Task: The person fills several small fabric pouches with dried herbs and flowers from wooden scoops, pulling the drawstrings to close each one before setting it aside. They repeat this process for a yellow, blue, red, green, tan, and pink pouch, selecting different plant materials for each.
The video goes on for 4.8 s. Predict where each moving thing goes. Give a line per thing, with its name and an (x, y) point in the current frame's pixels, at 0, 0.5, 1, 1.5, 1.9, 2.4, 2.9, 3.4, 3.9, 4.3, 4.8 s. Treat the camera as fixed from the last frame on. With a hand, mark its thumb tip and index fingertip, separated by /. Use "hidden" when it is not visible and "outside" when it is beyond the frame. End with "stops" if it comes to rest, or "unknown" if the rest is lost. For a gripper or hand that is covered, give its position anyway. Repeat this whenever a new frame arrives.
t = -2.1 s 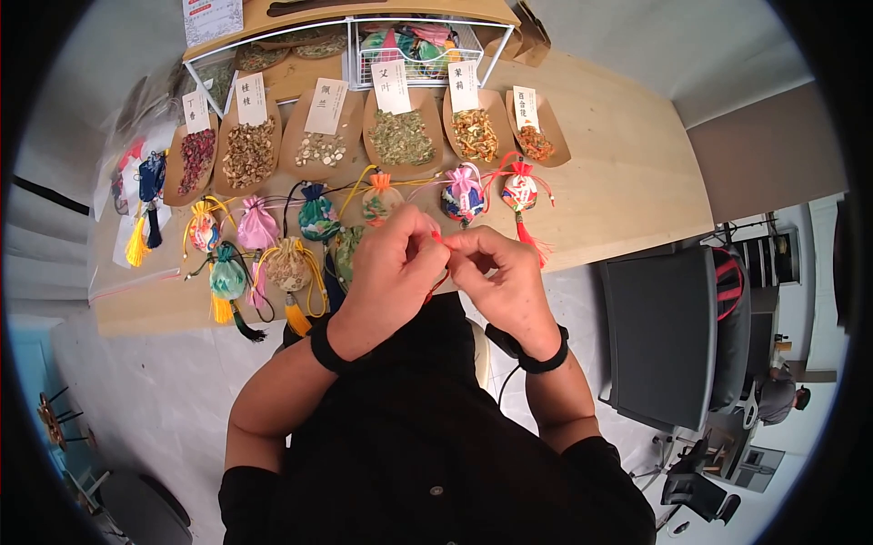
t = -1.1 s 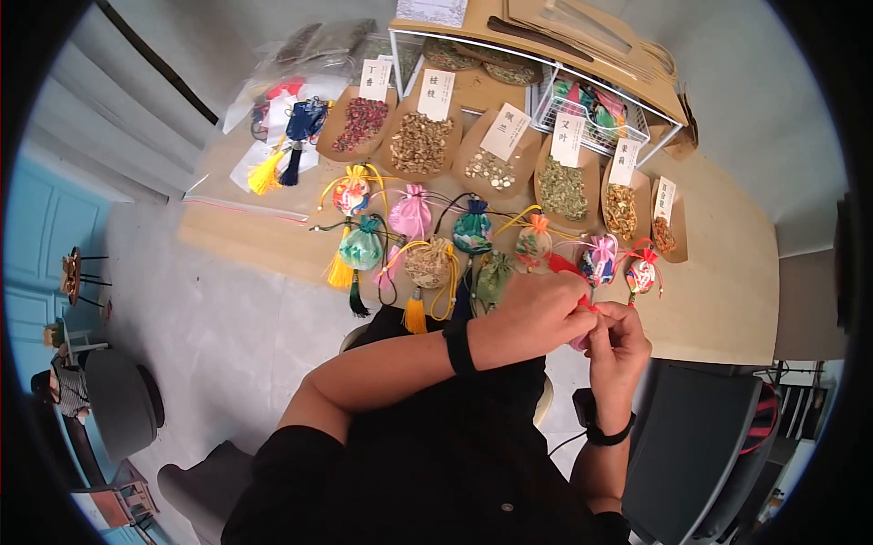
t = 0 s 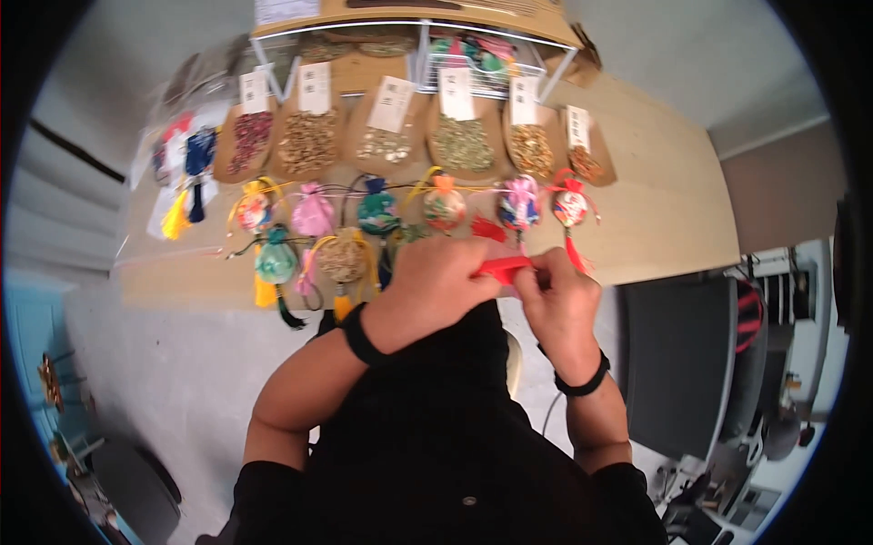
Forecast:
pink floral pouch with red rim: (503, 266) (509, 239) (499, 241) (510, 230) (496, 234) (494, 193) (480, 164) (468, 126) (471, 131) (477, 137) (479, 141)
left hand: (496, 277)/(499, 257) (500, 250)/(474, 253) (483, 247)/(473, 230) (494, 219)/(490, 221) (501, 197)/(498, 201) (518, 230)/(522, 219) (486, 204)/(482, 214) (453, 134)/(434, 140) (468, 102)/(445, 116) (483, 100)/(463, 115) (488, 100)/(457, 117)
right hand: (526, 266)/(538, 268) (521, 246)/(520, 236) (522, 251)/(526, 233) (529, 255)/(539, 225) (520, 235)/(519, 217) (515, 174)/(516, 160) (505, 155)/(499, 155) (477, 115)/(477, 125) (474, 116)/(474, 126) (484, 123)/(480, 132) (486, 122)/(480, 131)

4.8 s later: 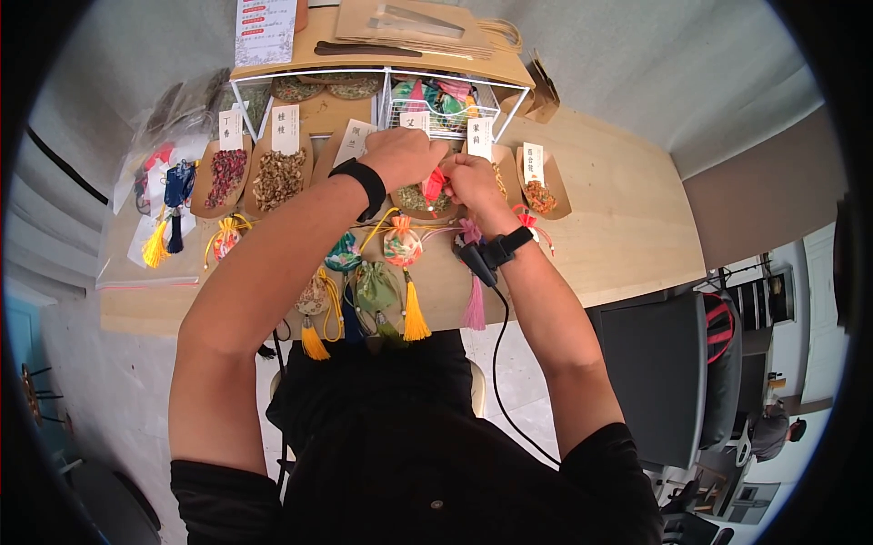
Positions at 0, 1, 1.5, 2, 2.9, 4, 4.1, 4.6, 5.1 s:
pink floral pouch with red rim: (434, 183) (432, 180) (433, 176) (433, 177) (430, 169) (426, 143) (430, 144) (433, 149) (431, 158)
left hand: (441, 145)/(414, 160) (436, 138)/(410, 154) (434, 136)/(409, 153) (440, 131)/(416, 148) (430, 128)/(409, 146) (411, 96)/(389, 127) (415, 97)/(401, 128) (420, 103)/(411, 133) (423, 116)/(411, 144)
right hand: (441, 164)/(436, 172) (443, 166)/(435, 170) (440, 164)/(437, 170) (442, 163)/(433, 168) (438, 157)/(436, 170) (446, 161)/(432, 162) (437, 171)/(425, 172) (436, 182)/(428, 180) (458, 165)/(445, 167)

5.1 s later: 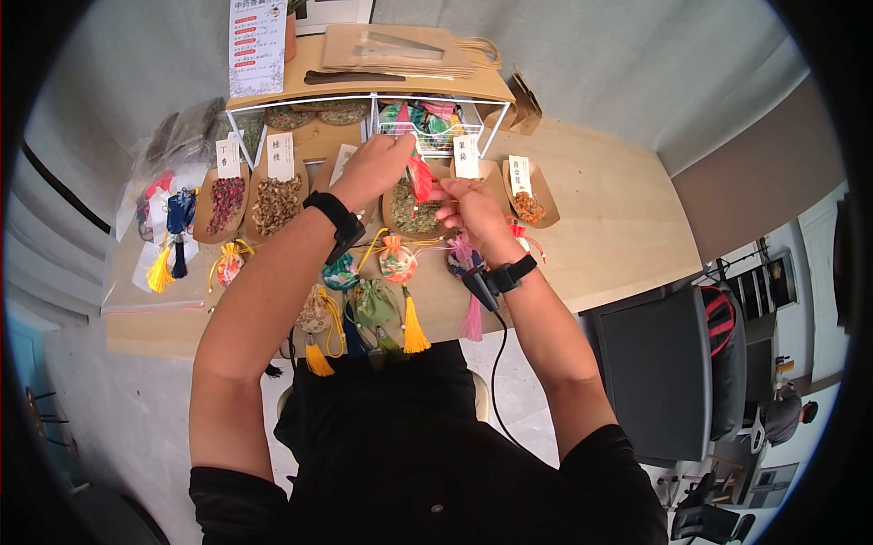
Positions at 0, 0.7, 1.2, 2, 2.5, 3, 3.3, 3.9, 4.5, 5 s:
pink floral pouch with red rim: (419, 177) (421, 190) (415, 196) (421, 183) (417, 170) (336, 209) (191, 215) (164, 203) (169, 202) (179, 211)
left hand: (408, 138)/(399, 165) (411, 156)/(392, 176) (403, 164)/(391, 185) (415, 157)/(398, 177) (393, 143)/(384, 178) (322, 217)/(327, 235) (184, 224)/(191, 244) (170, 209)/(173, 227) (184, 205)/(174, 212) (310, 299)/(302, 291)
right hand: (445, 182)/(433, 185) (449, 213)/(458, 215) (449, 204)/(457, 207) (449, 193)/(457, 204) (441, 178)/(430, 202) (373, 201)/(373, 199) (357, 230)/(353, 219) (417, 273)/(413, 274) (426, 268)/(427, 263) (380, 286)/(393, 264)

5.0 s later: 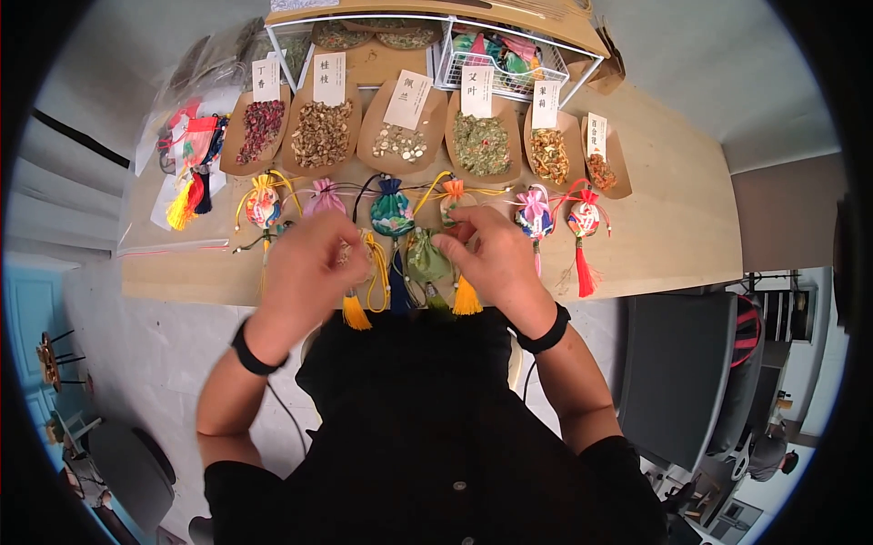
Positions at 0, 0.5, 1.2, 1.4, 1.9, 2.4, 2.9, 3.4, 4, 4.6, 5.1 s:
olive green pouch: (428, 256) (421, 253) (458, 282) (463, 281) (454, 274) (477, 266) (470, 255) (472, 263) (466, 267) (451, 254) (430, 255)
left hand: (358, 253)/(348, 242) (418, 262)/(400, 250) (456, 289)/(443, 291) (460, 289)/(449, 294) (439, 284)/(427, 288) (461, 281)/(436, 282) (450, 272)/(433, 276) (468, 290)/(443, 289) (463, 285)/(441, 268) (431, 262)/(409, 259) (420, 240)/(401, 243)
right hand: (441, 241)/(459, 216) (432, 263)/(441, 246) (477, 287)/(470, 273) (478, 286)/(472, 277) (483, 265)/(485, 262) (506, 259)/(510, 261) (493, 272)/(499, 271) (477, 281)/(486, 264) (490, 273)/(492, 258) (482, 276)/(490, 260) (449, 275)/(444, 266)

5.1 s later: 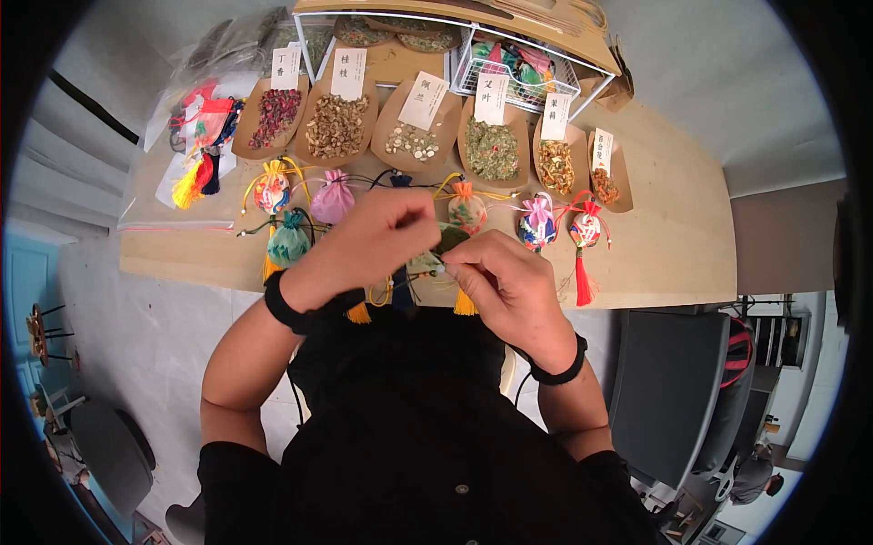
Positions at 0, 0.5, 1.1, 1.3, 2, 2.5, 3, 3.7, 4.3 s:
olive green pouch: (438, 251) (457, 266) (448, 280) (447, 286) (447, 296) (449, 296) (436, 208) (399, 109) (416, 115)
white label card marked 佩兰: (423, 99) (423, 99) (413, 98) (414, 98) (414, 94) (415, 85) (414, 77) stops
left hand: (432, 233)/(413, 235) (412, 177)/(418, 148) (436, 169)/(420, 160) (422, 135)/(408, 123) (409, 122)/(406, 105) (412, 105)/(409, 96) (422, 185)/(433, 165) (390, 106)/(383, 135) (426, 86)/(400, 92)
right hand: (459, 268)/(455, 259) (482, 283)/(482, 280) (470, 294)/(470, 288) (466, 298)/(466, 292) (466, 310)/(465, 303) (468, 304)/(468, 297) (477, 210)/(473, 202) (423, 103)/(424, 104) (433, 109)/(431, 115)

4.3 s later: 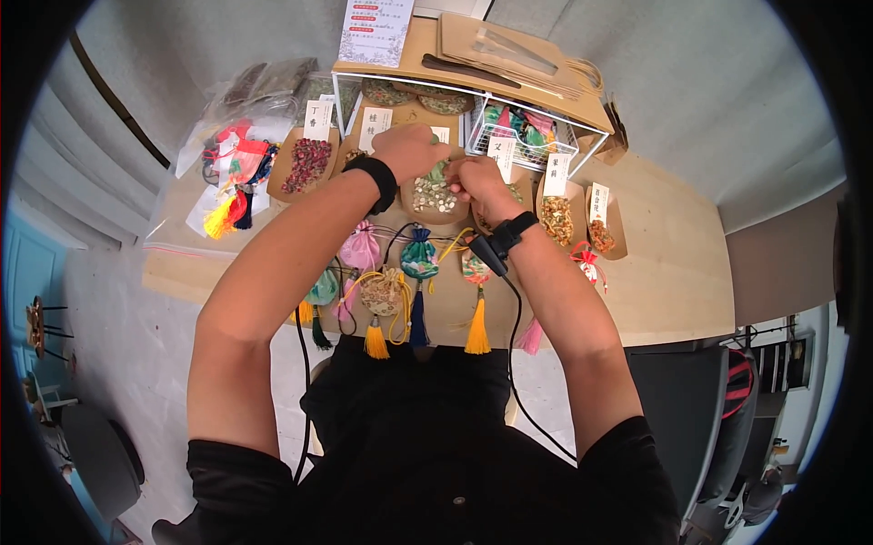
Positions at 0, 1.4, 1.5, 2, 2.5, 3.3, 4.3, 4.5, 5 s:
olive green pouch: (435, 174) (439, 168) (439, 180) (446, 174) (438, 200) (232, 142) (242, 151) (244, 154) (250, 163)
left hand: (446, 150)/(423, 153) (445, 141)/(421, 150) (443, 152)/(420, 162) (435, 156)/(425, 181) (424, 192)/(435, 201) (219, 138)/(226, 154) (255, 152)/(241, 145) (253, 144)/(243, 136) (376, 280)/(363, 275)
right hand: (450, 169)/(448, 175) (460, 181)/(456, 189) (461, 189)/(455, 198) (474, 177)/(467, 190) (452, 192)/(451, 198) (499, 292)/(490, 290) (450, 301)/(449, 286) (414, 289)/(421, 271) (401, 279)/(405, 273)

